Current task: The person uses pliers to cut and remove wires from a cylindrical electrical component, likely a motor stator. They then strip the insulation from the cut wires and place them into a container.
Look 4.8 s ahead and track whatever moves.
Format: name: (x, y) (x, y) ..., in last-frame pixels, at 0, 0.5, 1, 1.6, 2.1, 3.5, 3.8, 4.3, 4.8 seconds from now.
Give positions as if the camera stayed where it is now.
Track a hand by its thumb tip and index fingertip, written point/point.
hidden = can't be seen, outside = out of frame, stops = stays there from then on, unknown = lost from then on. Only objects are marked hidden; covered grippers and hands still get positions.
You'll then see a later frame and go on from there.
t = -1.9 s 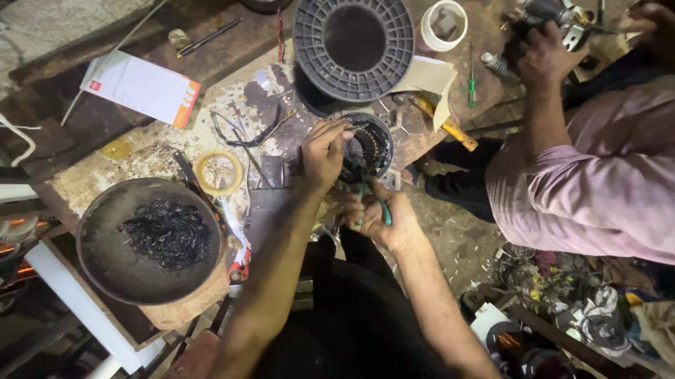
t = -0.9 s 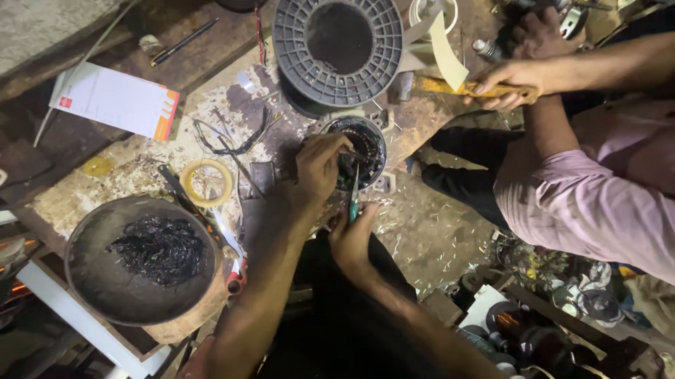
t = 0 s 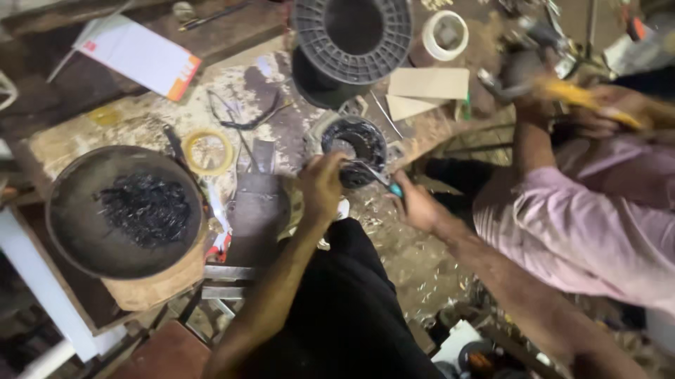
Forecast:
teal-handled long-nose pliers: (387, 184) (394, 188) (394, 194) (396, 199) (399, 216) (445, 245) (451, 278) (557, 323) outside
finned motor stator housing: (351, 151) (362, 154) (363, 155) (367, 147) (354, 148) stops
small bundle of dark wire strands: hidden hidden hidden hidden (369, 189) (350, 265) (360, 281) (446, 301) (505, 368)
left hand: (333, 163)/(340, 154) (358, 143)/(370, 138) (356, 141)/(366, 137) (362, 140)/(373, 135) (357, 177)/(365, 167) (322, 281)/(332, 265) (341, 294)/(354, 274) (433, 324)/(447, 316) outside
right hand: (386, 196)/(389, 181) (388, 205)/(396, 203) (391, 206)/(394, 200) (390, 199)/(394, 191) (395, 214)/(398, 202) (365, 264)/(394, 244) (371, 278)/(408, 272) (480, 299)/(518, 302) outside

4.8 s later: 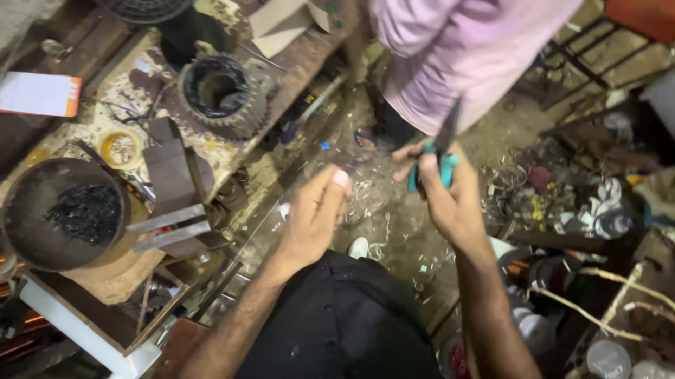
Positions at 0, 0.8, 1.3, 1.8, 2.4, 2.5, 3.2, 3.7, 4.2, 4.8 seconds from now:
teal-handled long-nose pliers: (440, 153) (465, 248) (469, 253) (453, 254) (464, 255) (461, 256) (436, 257) (424, 254) (423, 247) (418, 243)
small bundle of dark wire strands: (317, 176) (455, 232) (459, 229) (445, 235) (440, 244) (442, 243) (444, 234) (425, 228) (419, 228) (392, 217)
left hand: (347, 179)/(347, 193) (446, 241)/(440, 237) (442, 241)/(436, 240) (431, 244)/(423, 246) (423, 251)/(419, 271) (424, 250)/(419, 270) (428, 243)/(422, 242) (413, 245)/(404, 247) (403, 241)/(393, 250) (381, 226)/(373, 226)
right hand: (418, 164)/(414, 158) (450, 246)/(449, 246) (458, 254)/(449, 247) (443, 252)/(445, 243) (450, 254)/(457, 250) (446, 253)/(450, 250) (429, 263)/(430, 246) (416, 262)/(419, 250) (416, 251)/(421, 237) (413, 248)/(409, 229)

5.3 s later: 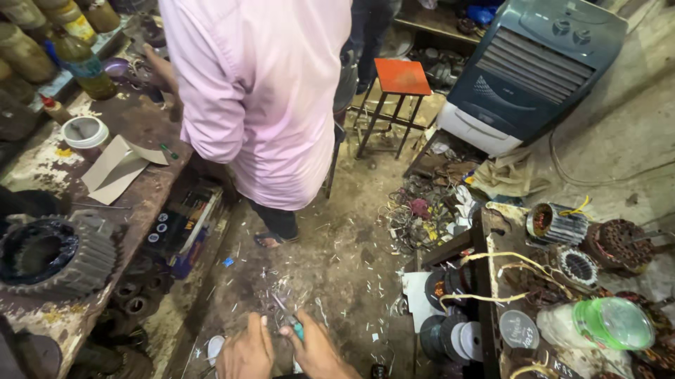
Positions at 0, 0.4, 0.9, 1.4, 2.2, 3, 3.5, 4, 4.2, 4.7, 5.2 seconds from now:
teal-handled long-nose pliers: (293, 322) (306, 319) (275, 265) (74, 341) (75, 327) stops
small bundle of dark wire strands: (274, 305) (283, 305) (80, 364) (4, 378) outside outside outside outside outside outside (24, 241)
left hand: (265, 320)/(259, 327) (263, 320)/(262, 328) outside outside/(16, 376) outside outside outside outside outside outside/(5, 311) outside/(19, 252)
right hand: (284, 329)/(292, 319) (298, 322)/(299, 309) (279, 281)/(276, 276) (87, 353)/(80, 334) outside/(5, 263) outside (14, 317)/(17, 311) outside/(2, 285) (3, 286)/(14, 283) (51, 304)/(53, 302) (42, 224)/(45, 225)

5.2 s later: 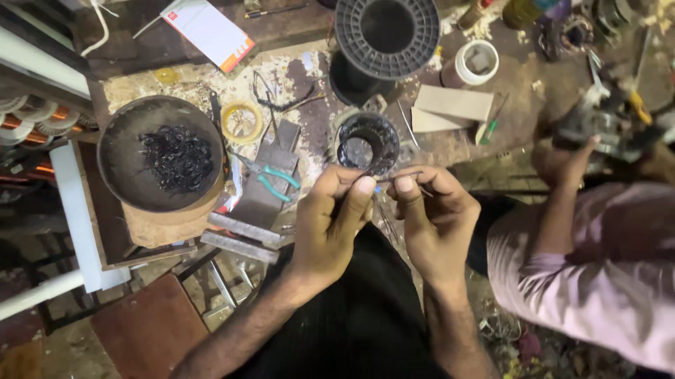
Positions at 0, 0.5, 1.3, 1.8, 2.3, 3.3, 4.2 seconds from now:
small bundle of dark wire strands: (381, 184) (421, 101) (394, 94) (400, 100) stops
left hand: (369, 184)/(370, 190) (420, 116)/(419, 114) (386, 104)/(392, 103) (391, 114)/(404, 124) (386, 113)/(401, 122) (388, 117)/(395, 123) (389, 115)/(387, 126)
right hand: (402, 179)/(398, 178) (454, 115)/(451, 104) (421, 107)/(423, 99) (419, 87)/(413, 75) (419, 84)/(413, 81) (411, 97)/(411, 92) (417, 94)/(413, 88)

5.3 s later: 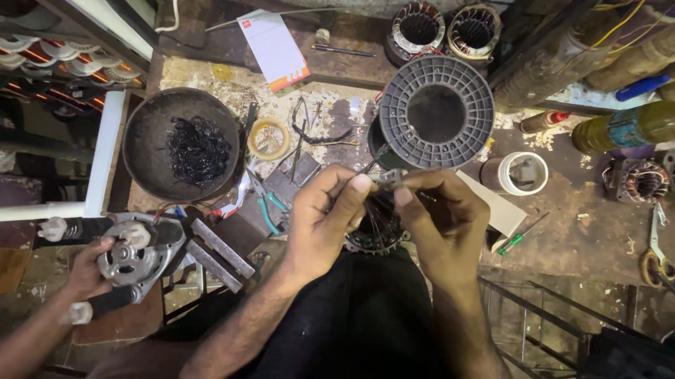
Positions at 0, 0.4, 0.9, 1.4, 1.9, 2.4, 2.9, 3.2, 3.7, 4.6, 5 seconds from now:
small bundle of dark wire strands: (376, 181) (365, 196) (380, 199) (376, 196) (374, 187) (372, 191) (388, 191) (391, 186) (399, 190) (398, 202) (397, 193)
left hand: (362, 184)/(372, 192) (363, 182)/(369, 200) (365, 189)/(372, 211) (358, 179)/(371, 198) (359, 181)/(369, 200) (366, 178)/(370, 195) (373, 176)/(374, 196) (378, 169)/(381, 188) (387, 164)/(397, 166) (387, 176)/(394, 185) (384, 165)/(389, 179)
right hand: (404, 195)/(405, 189) (384, 232)/(382, 225) (404, 170)/(402, 167) (408, 176)/(406, 173) (397, 178)/(392, 170) (392, 211)/(392, 208) (414, 171)/(416, 159) (437, 173)/(437, 168) (437, 188)/(439, 176) (428, 177)/(435, 162) (424, 188)/(427, 180)

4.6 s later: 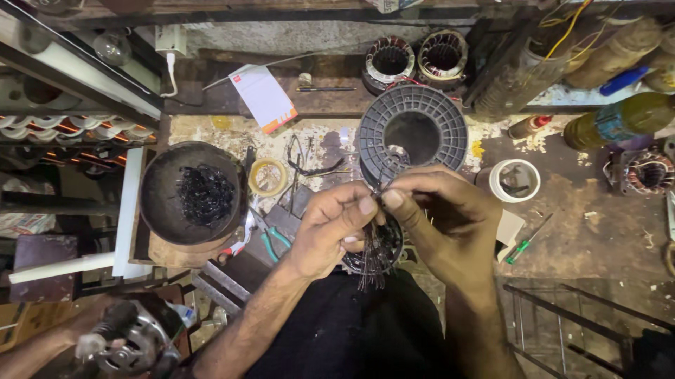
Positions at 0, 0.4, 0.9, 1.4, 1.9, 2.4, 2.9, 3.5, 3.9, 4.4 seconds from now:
small bundle of dark wire strands: (374, 224) (373, 217) (374, 214) (379, 210) (382, 210) (385, 213) (381, 208) hidden hidden hidden
left hand: (364, 203)/(373, 211) (359, 195)/(367, 206) (371, 198)/(379, 200) (376, 195)/(376, 200) (378, 197)/(381, 200) (379, 200)/(382, 202) (371, 195)/(374, 191) (363, 246)/(356, 229) (351, 253)/(334, 222) (339, 224)/(321, 192)
right hand: (392, 197)/(395, 184) (393, 208)/(394, 200) (408, 186)/(411, 166) (406, 179)/(415, 162) (403, 184)/(410, 165) (409, 192)/(426, 182) (401, 193)/(394, 175) (366, 269)/(361, 222) (371, 256)/(352, 235) (361, 242)/(348, 226)

